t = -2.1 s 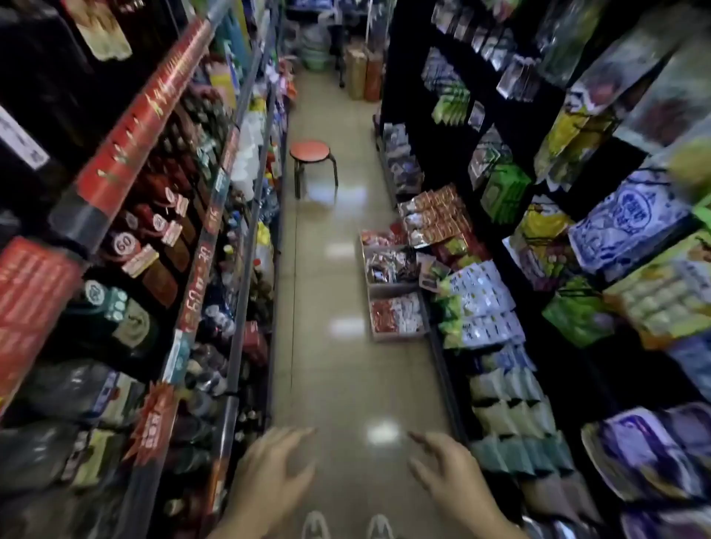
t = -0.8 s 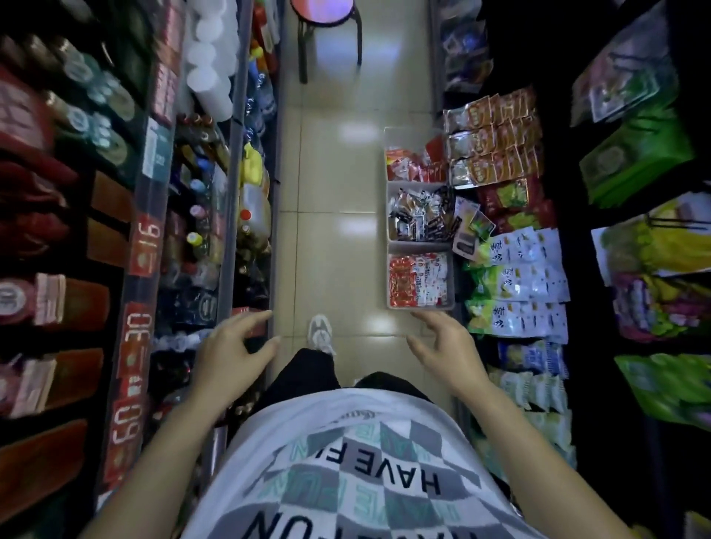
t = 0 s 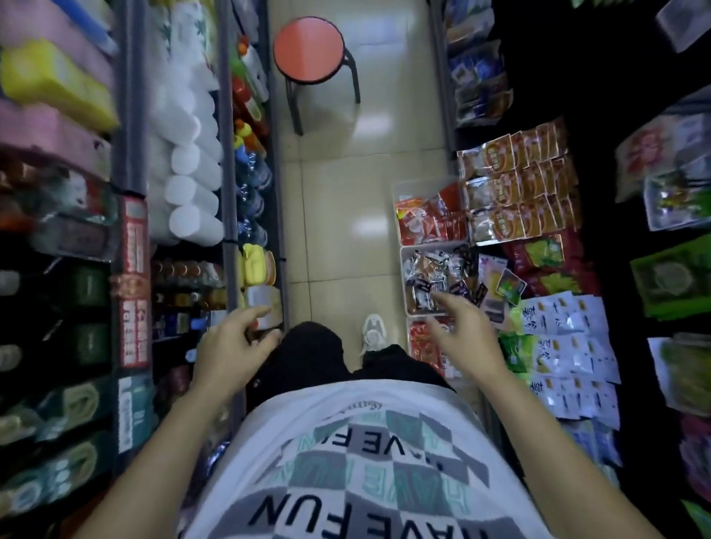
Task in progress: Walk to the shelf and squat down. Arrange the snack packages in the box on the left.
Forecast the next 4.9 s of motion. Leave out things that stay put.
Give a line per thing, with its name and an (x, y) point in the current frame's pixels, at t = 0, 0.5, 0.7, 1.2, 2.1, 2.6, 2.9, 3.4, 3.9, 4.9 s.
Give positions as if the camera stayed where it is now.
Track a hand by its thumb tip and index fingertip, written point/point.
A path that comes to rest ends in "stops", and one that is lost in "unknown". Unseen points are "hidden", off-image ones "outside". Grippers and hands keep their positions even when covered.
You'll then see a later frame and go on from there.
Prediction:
blue and white snack packet: hidden hidden hidden hidden hidden outside outside outside outside (463, 35)
left hand: (275, 333)/(269, 311) (271, 152)/(267, 138) (274, 59)/(271, 42) outside outside outside outside (448, 5)/outside outside (465, 34)/(486, 27)
right hand: (429, 319)/(433, 292) (400, 145)/(409, 127) (401, 104)/(408, 93) outside outside outside outside (445, 68)/(454, 66) outside/(474, 0) (466, 44)/(470, 48)

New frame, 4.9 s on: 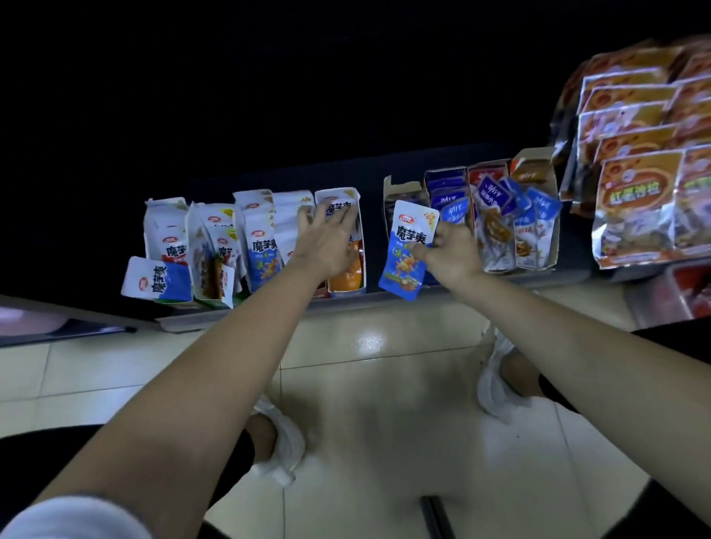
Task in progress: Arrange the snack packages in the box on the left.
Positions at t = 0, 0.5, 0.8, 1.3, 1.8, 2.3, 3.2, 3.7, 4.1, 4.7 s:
blue and white snack packet: (409, 250) (413, 241) (415, 251) (411, 253) (408, 220) (344, 249) stops
orange and white snack packet: (347, 267) (347, 267) (347, 267) (347, 267) (344, 265) (331, 269) (338, 275) (341, 268) (352, 245) (372, 272)
green and white snack packet: hidden hidden hidden hidden hidden hidden hidden hidden (336, 273) (339, 291)
left hand: (355, 249)/(351, 202) (337, 258)/(334, 254) (355, 246)/(345, 231) (350, 241)/(350, 223) (340, 251)/(345, 244) (320, 270)/(330, 267) (328, 272)/(327, 261) (321, 246)/(324, 245) (317, 211)/(311, 212) (312, 310)/(317, 313)
right hand: (413, 244)/(416, 236) (415, 238)/(419, 232) (418, 248)/(422, 243) (415, 249)/(419, 246) (417, 214)/(419, 224) (362, 236)/(360, 247) (356, 248)/(352, 249) (360, 277)/(354, 260) (352, 264)/(355, 247) (351, 302)/(352, 284)

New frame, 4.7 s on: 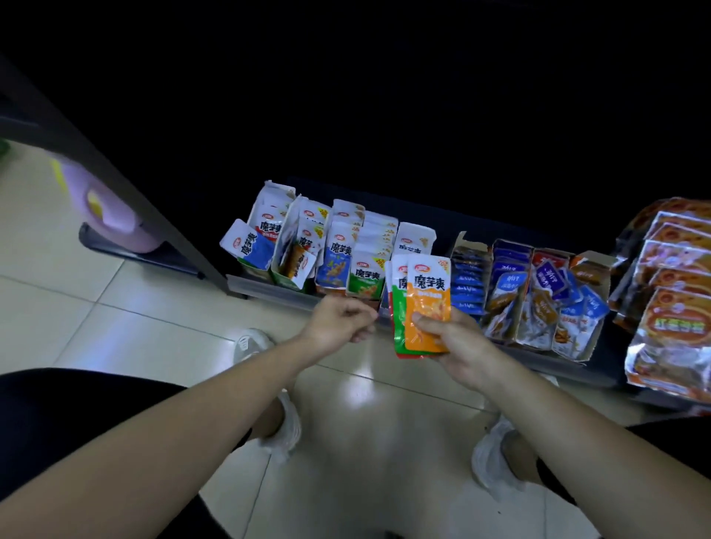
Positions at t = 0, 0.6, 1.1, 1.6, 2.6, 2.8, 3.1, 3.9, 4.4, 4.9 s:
orange and white snack packet: (428, 303) (434, 301) (440, 306) (440, 306) (439, 280) (432, 279) (428, 289) (411, 268) (433, 274) (469, 275)
green and white snack packet: (400, 308) (405, 304) (417, 306) (417, 307) (411, 269) hidden hidden hidden hidden hidden
orange and white snack packet: hidden hidden hidden hidden (376, 283) (391, 292) (399, 302) (379, 284) (403, 289) (434, 283)
green and white snack packet: (366, 276) hidden hidden hidden (402, 284) (416, 308) (422, 304) (402, 287) (426, 293) (457, 289)
red and white snack packet: hidden hidden hidden hidden hidden hidden hidden (302, 251) (307, 248) (363, 257)
left hand: (373, 315)/(376, 318) (361, 304)/(357, 275) (365, 299)/(356, 288) (360, 288)/(355, 289) (359, 246)/(362, 244) (379, 255)/(371, 253) (346, 251)/(343, 250) (259, 249)/(259, 242) (306, 251)/(299, 254) (350, 239)/(347, 246)
right hand: (409, 320)/(412, 306) (415, 313)/(421, 300) (422, 316)/(431, 304) (422, 315)/(431, 303) (432, 284)/(427, 271) (416, 275)/(399, 279) (392, 311)/(401, 294) (373, 292)/(386, 277) (395, 297)/(409, 281) (426, 289)/(441, 278)

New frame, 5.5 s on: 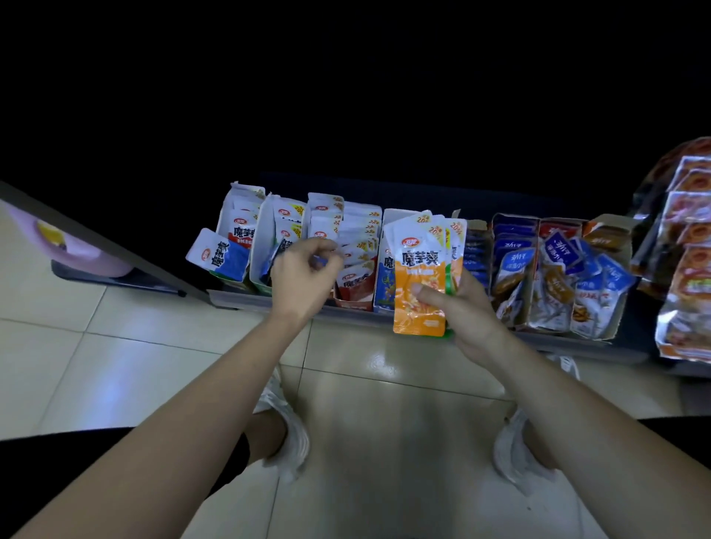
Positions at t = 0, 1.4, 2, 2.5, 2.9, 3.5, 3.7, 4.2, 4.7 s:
orange and white snack packet: (418, 275) (173, 308) (192, 299) (235, 282) (249, 292) (234, 289) (233, 290) (251, 286) (256, 297)
green and white snack packet: (448, 278) (193, 290) (213, 278) (259, 260) (275, 277) (261, 268) (261, 268) (281, 268) (284, 276)
blue and white snack packet: hidden (262, 252) (256, 247) (320, 198) (400, 267) (381, 284) (381, 284) (381, 284) hidden
blue and white snack packet: (320, 259) (320, 259) (320, 259) (320, 259) (320, 259) (320, 259) (319, 265) (415, 242) (384, 282)
left hand: (337, 252)/(338, 250) (180, 291)/(168, 288) (199, 280)/(180, 274) (248, 270)/(230, 258) (266, 281)/(249, 267) (248, 274)/(232, 263) (248, 277)/(234, 267) (266, 274)/(255, 263) (268, 288)/(264, 275)
right hand: (411, 291)/(422, 267) (283, 252)/(286, 244) (279, 227)/(277, 222) (351, 168)/(355, 166) (408, 232)/(411, 231) (322, 251)/(318, 216) (317, 239)/(324, 239) (420, 206)/(428, 205) (359, 256)/(367, 238)

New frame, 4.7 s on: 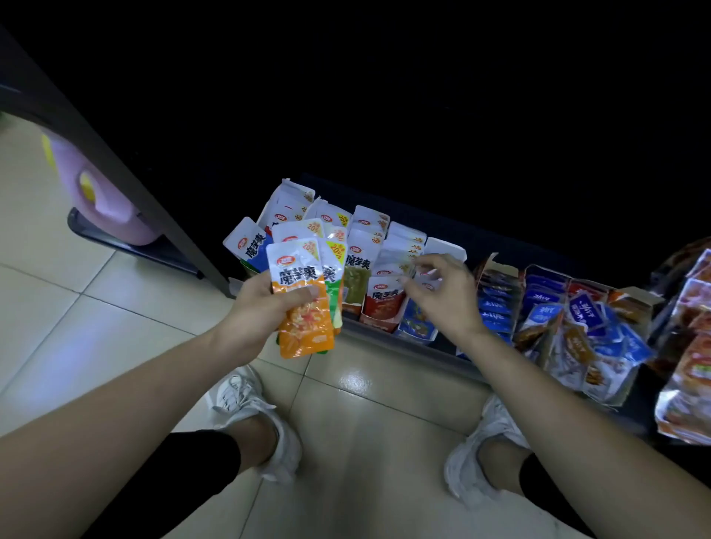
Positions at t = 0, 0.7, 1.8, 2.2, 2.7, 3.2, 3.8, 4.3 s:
orange and white snack packet: hidden hidden (356, 294) (350, 276) (337, 269) (303, 257) (346, 191) (356, 235)
green and white snack packet: hidden hidden (342, 280) (327, 270) (348, 283) (367, 295) (405, 294) (392, 303)
orange and white snack packet: (300, 298) (256, 266) (315, 297) (318, 321) (327, 342) (305, 310) (343, 240) hidden
green and white snack packet: (332, 283) (391, 289) (377, 318) (379, 312) (377, 307) (404, 311) (443, 308) (428, 316)
left hand: (316, 292)/(310, 277) (251, 247)/(251, 243) (335, 283)/(328, 266) (327, 274)/(320, 268) (341, 283)/(336, 265) (304, 262)/(297, 250) (335, 199)/(330, 181) (357, 244)/(341, 235)
right hand: (405, 279)/(415, 262) (391, 290)/(397, 267) (363, 301)/(359, 288) (369, 292)/(364, 289) (365, 289)/(367, 282) (389, 294)/(402, 276) (435, 292)/(448, 259) (421, 301)/(435, 269)

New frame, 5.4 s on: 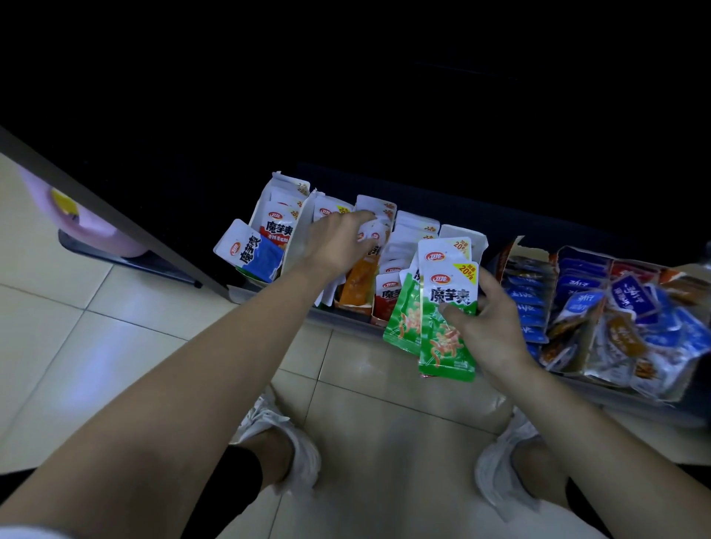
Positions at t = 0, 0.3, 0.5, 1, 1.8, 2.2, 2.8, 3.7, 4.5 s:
orange and white snack packet: (361, 270) (357, 276) (359, 288) (353, 297) stops
green and white snack packet: (407, 308) (408, 305) (408, 302) (401, 304) (397, 311) (396, 307) (404, 292) (409, 319) (398, 318)
green and white snack packet: (449, 321) (450, 317) (452, 316) (444, 317) (439, 322) (438, 318) (447, 307) (475, 319) (461, 314)
olive and white snack packet: (355, 286) (355, 286) (355, 286) (365, 249) (353, 276) (357, 263) (358, 229) (467, 303) (436, 298)
left hand: (378, 235)/(371, 207) (352, 253)/(366, 236) (356, 284)/(365, 273) (382, 272)/(367, 221) (360, 270)/(363, 258) (353, 248)/(356, 249) (306, 204)/(314, 200) (350, 230)/(355, 213) (353, 258)/(362, 234)
right hand: (440, 306)/(453, 267) (440, 302)/(456, 263) (442, 300)/(458, 260) (436, 305)/(446, 266) (429, 309)/(441, 267) (429, 306)/(439, 264) (442, 290)/(457, 252) (444, 304)/(471, 262) (430, 304)/(456, 263)

